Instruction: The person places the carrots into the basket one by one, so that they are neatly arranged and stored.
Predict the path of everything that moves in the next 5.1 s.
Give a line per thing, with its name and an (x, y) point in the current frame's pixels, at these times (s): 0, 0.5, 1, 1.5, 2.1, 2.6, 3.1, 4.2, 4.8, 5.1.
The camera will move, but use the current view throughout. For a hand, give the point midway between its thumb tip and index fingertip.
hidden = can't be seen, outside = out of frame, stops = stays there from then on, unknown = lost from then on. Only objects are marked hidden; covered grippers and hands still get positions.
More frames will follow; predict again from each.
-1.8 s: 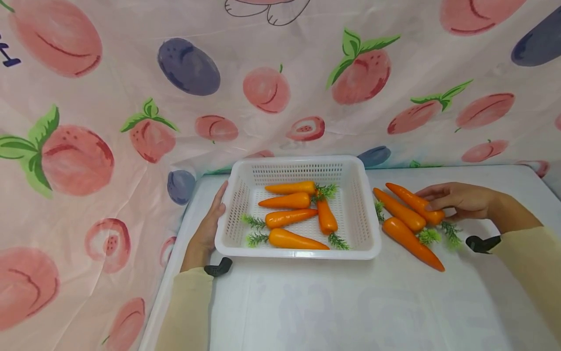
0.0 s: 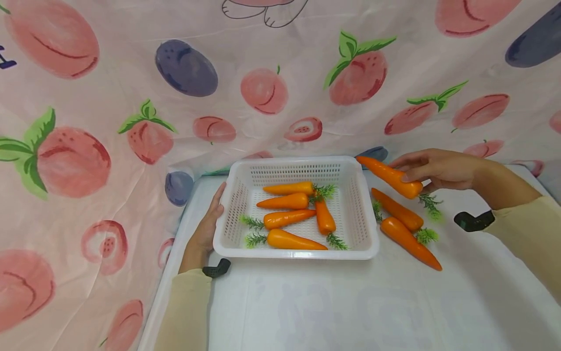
orange toy carrot with green leaves: (392, 177) (365, 176) (340, 182) (316, 187) (296, 190) (296, 191) (297, 190) (289, 213) stops
right hand: (396, 172) (369, 172) (344, 178) (320, 184) (300, 187) (300, 187) (301, 186) (315, 181) (350, 165) (370, 162)

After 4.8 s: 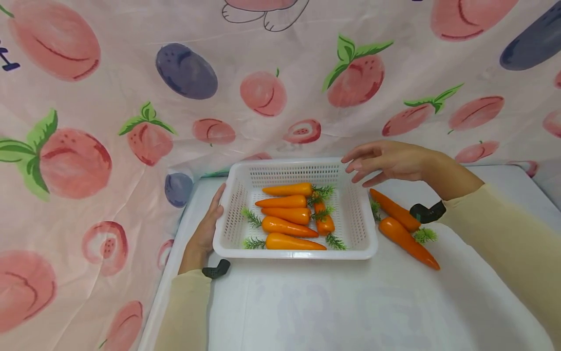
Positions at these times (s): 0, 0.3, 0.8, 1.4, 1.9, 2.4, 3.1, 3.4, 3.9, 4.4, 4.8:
orange toy carrot with green leaves: (396, 212) (396, 212) (396, 212) (396, 212) (396, 212) (395, 211) (394, 211) (394, 212) (399, 210) (402, 205) (403, 202)
right hand: (349, 166) (368, 163) (391, 168) (401, 190) (400, 200) (400, 207) (400, 211) (399, 211) (406, 209) (410, 203) (411, 199)

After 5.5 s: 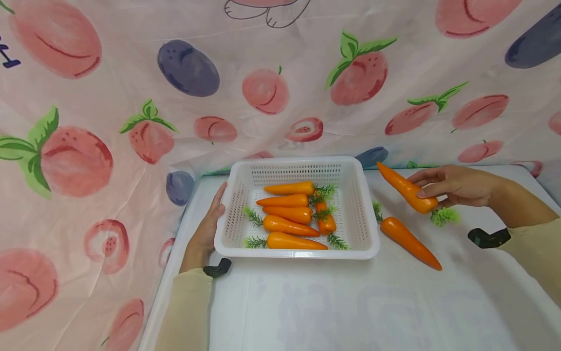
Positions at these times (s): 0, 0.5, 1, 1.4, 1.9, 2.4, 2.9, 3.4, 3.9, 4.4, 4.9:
orange toy carrot with green leaves: (408, 189) (397, 184) (377, 182) (354, 180) (326, 179) (317, 182) (317, 182) (289, 220) stops
right hand: (413, 188) (403, 182) (382, 182) (358, 180) (332, 180) (322, 181) (322, 181) (321, 181) (328, 178) (360, 169) (386, 183)

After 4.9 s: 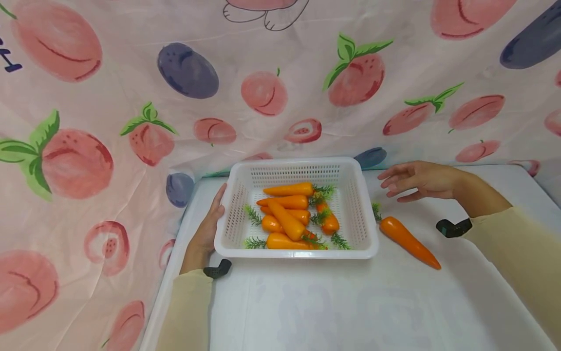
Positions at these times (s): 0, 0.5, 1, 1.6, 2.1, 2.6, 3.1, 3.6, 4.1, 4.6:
orange toy carrot with green leaves: (408, 242) (408, 242) (408, 242) (407, 242) (407, 241) (407, 242) (410, 238) (411, 231) (410, 224) (407, 214)
right hand: (384, 183) (389, 206) (388, 215) (387, 221) (388, 222) (390, 221) (394, 216) (394, 208) (391, 197) (387, 189)

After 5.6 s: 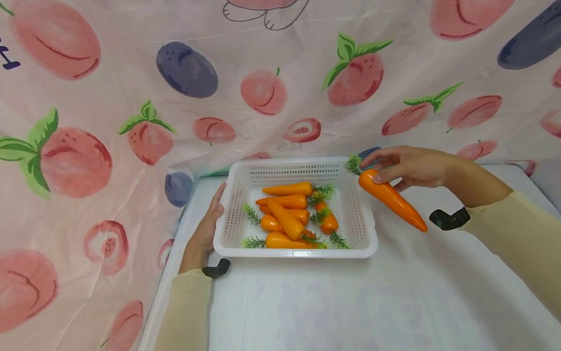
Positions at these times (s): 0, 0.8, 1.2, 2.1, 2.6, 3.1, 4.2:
orange toy carrot with green leaves: (392, 199) (359, 191) (345, 187) (326, 186) (325, 186) (319, 219) (319, 219)
right hand: (368, 174) (338, 170) (324, 166) (308, 164) stops

